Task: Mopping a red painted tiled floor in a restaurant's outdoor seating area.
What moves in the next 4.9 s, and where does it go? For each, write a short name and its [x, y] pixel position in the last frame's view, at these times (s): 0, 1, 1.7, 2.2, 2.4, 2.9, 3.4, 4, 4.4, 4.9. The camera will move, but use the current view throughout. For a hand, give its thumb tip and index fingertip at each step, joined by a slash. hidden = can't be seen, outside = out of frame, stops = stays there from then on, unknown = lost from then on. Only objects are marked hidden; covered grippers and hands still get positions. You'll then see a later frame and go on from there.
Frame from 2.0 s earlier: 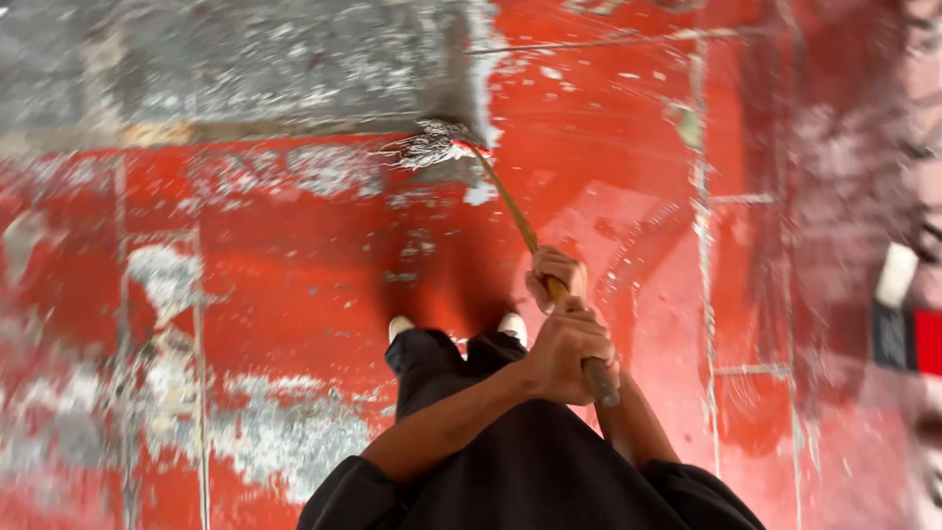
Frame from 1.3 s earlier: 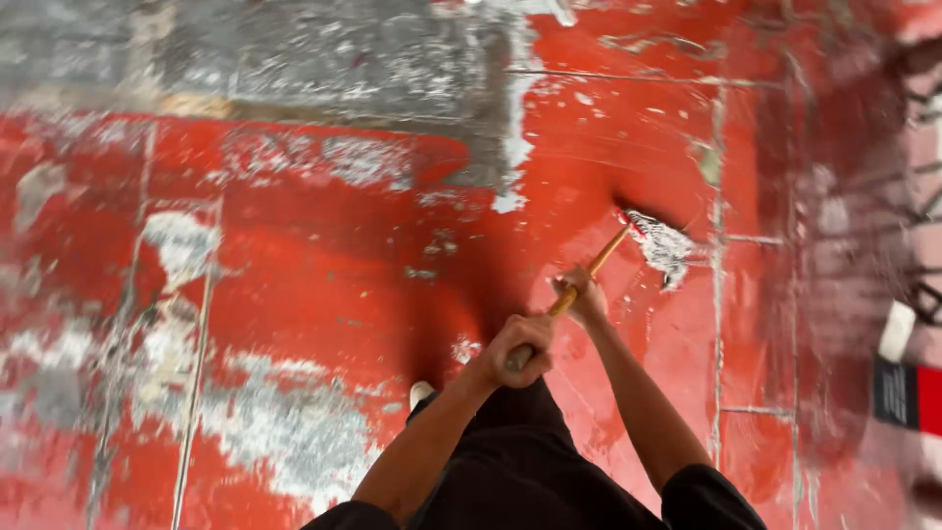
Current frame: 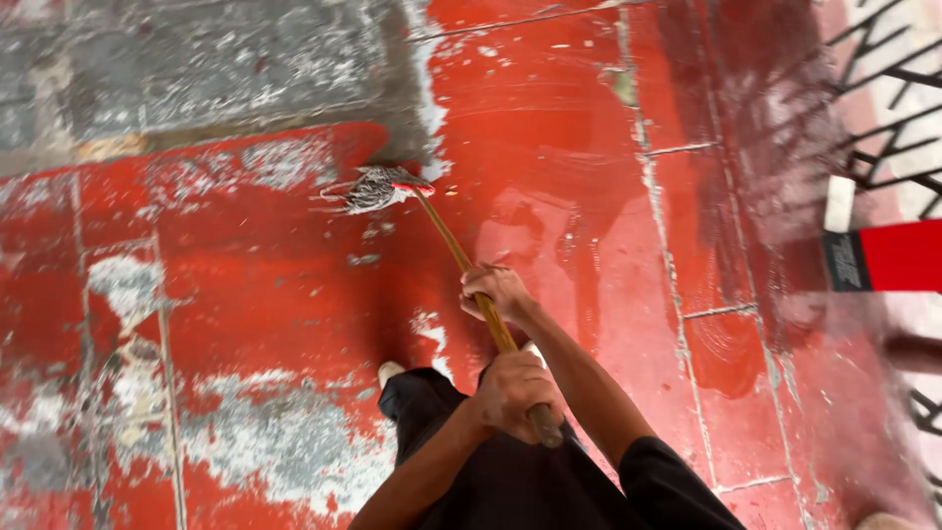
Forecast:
string mop with wooden handle: [458, 253] [553, 253] [525, 278] [716, 208] [724, 209] [505, 264] [300, 402] [608, 380] [786, 359] [714, 430]
left hand: [554, 406]/[541, 408] [513, 390]/[507, 386] [520, 459]/[495, 460] [700, 333]/[686, 325] [712, 331]/[699, 323] [550, 414]/[542, 416] outside outside [804, 524]/[788, 515] outside
right hand: [462, 304]/[472, 299] [510, 291]/[518, 291] [496, 337]/[503, 338] [657, 247]/[667, 250] [664, 245]/[675, 246] [492, 294]/[491, 288] [337, 432]/[346, 429] [579, 410]/[582, 407] [734, 370]/[737, 369] [639, 428]/[642, 430]

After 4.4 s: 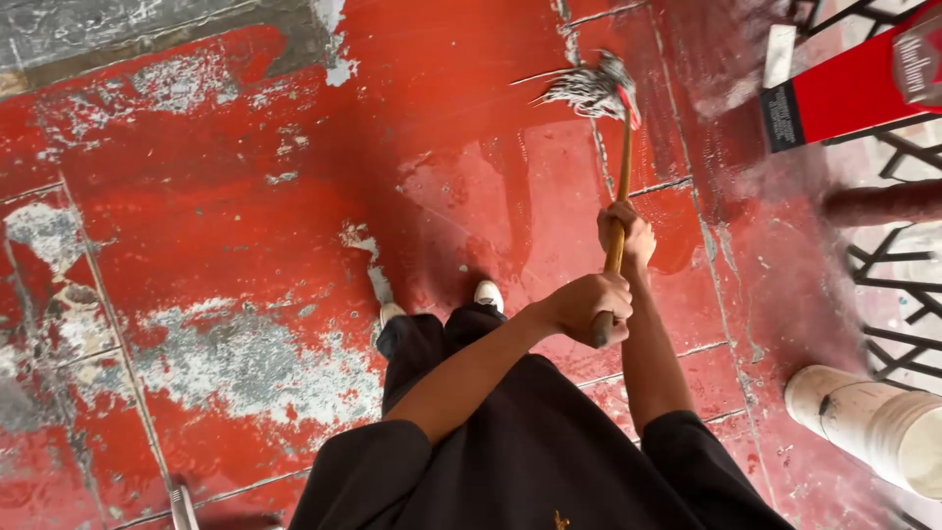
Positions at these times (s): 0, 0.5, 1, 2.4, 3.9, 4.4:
string mop with wooden handle: [624, 180] [540, 253] [624, 254] [893, 231] outside [859, 260]
left hand: [617, 325]/[600, 318] [476, 407]/[464, 406] [526, 351]/[516, 347] [848, 359]/[849, 355] outside [824, 368]/[813, 363]
right hand: [599, 211]/[603, 211] [503, 278]/[506, 280] [559, 280]/[558, 279] [783, 257]/[785, 263] [846, 230]/[847, 238] [743, 271]/[754, 293]

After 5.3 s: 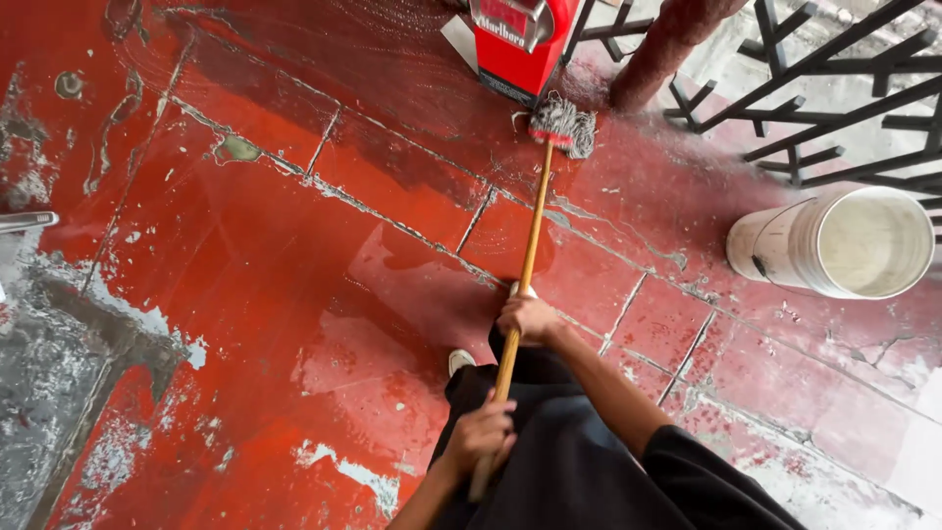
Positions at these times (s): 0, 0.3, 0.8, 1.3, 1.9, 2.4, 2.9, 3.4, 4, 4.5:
string mop with wooden handle: [533, 243] [564, 209] [534, 272] [503, 334] [524, 226] [519, 230] [546, 188] [482, 319] [553, 363] [719, 310]
left hand: [512, 428]/[494, 441] [550, 389]/[539, 400] [497, 483]/[482, 500] outside [501, 382]/[486, 391] [477, 407]/[468, 425] [534, 322]/[518, 321] outside outside [718, 438]/[716, 445]
right hand: [507, 336]/[511, 331] [525, 260]/[536, 250] [519, 272]/[525, 280] [495, 332]/[495, 337] [511, 245]/[508, 248] [495, 272]/[495, 280] [533, 214]/[532, 217] [468, 362]/[447, 344] [517, 411]/[521, 399] [662, 329]/[679, 324]

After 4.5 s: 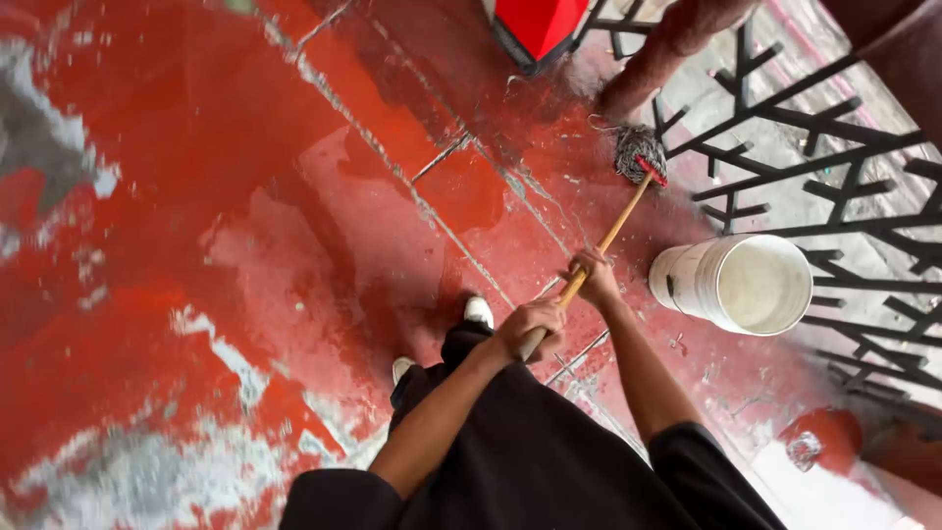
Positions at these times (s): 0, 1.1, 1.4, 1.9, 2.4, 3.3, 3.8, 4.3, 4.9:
string mop with wooden handle: [606, 240] [297, 478] [411, 422] [491, 360] outside [226, 358] [262, 268] [39, 523] outside
left hand: [560, 334]/[555, 334] outside outside [487, 491]/[474, 502] outside [229, 505]/[225, 521] [228, 389]/[207, 401] outside outside
right hand: [559, 264]/[575, 265] [328, 500]/[327, 490] [415, 443]/[413, 437] [488, 357]/[499, 359] outside [271, 393]/[283, 385] [305, 283]/[319, 282] [126, 528]/[129, 520] outside

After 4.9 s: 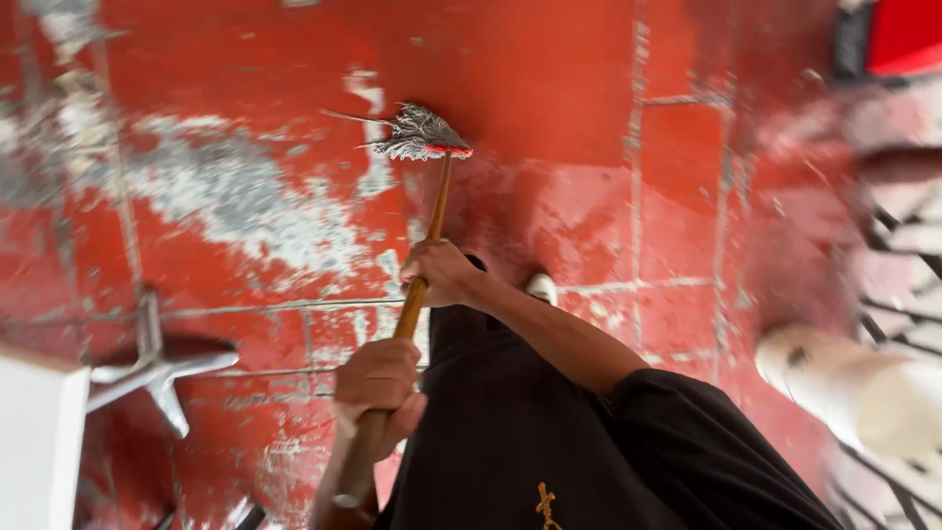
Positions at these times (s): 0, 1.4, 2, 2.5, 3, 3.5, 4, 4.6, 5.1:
string mop with wooden handle: [434, 236] [876, 362] [923, 331] [849, 333] [803, 464] outside outside outside outside
left hand: [425, 389]/[398, 406] [784, 414]/[781, 409] [857, 413]/[848, 410] [799, 437]/[776, 433] outside outside outside outside outside
right hand: [409, 290]/[421, 282] [761, 354]/[784, 352] [797, 323]/[804, 325] [720, 309]/[732, 302] [697, 393]/[689, 400] outside outside outside outside

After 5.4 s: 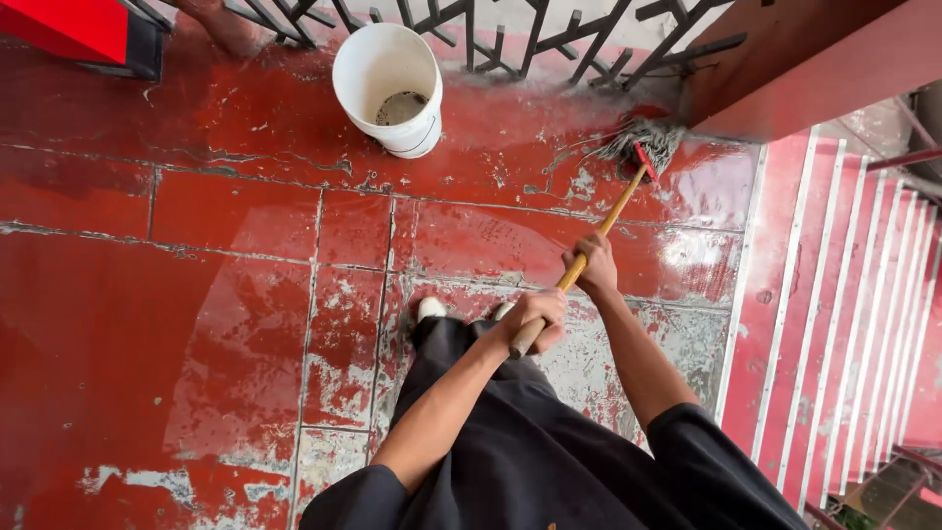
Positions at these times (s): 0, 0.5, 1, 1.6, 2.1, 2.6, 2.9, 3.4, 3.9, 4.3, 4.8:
string mop with wooden handle: [606, 225] [411, 216] [506, 179] [586, 137] [378, 148] [349, 152] [419, 203] [455, 211] [411, 256] [457, 297] [675, 290]
left hand: [557, 326]/[548, 325] [392, 350]/[368, 360] [485, 280]/[468, 295] [569, 247]/[555, 249] [398, 257]/[383, 264] [365, 252]/[343, 262] [405, 310]/[394, 329] [542, 321]/[534, 330] [474, 375]/[461, 387] [463, 429]/[449, 443] [660, 391]/[645, 390]
right hand: [565, 251]/[571, 254] [391, 261]/[400, 256] [477, 242]/[487, 236] [549, 193]/[562, 194] [380, 208]/[392, 201] [358, 212]/[371, 201] [414, 264]/[425, 254] [465, 256]/[467, 247] [431, 303]/[421, 287] [444, 356]/[449, 335] [617, 311]/[626, 309]

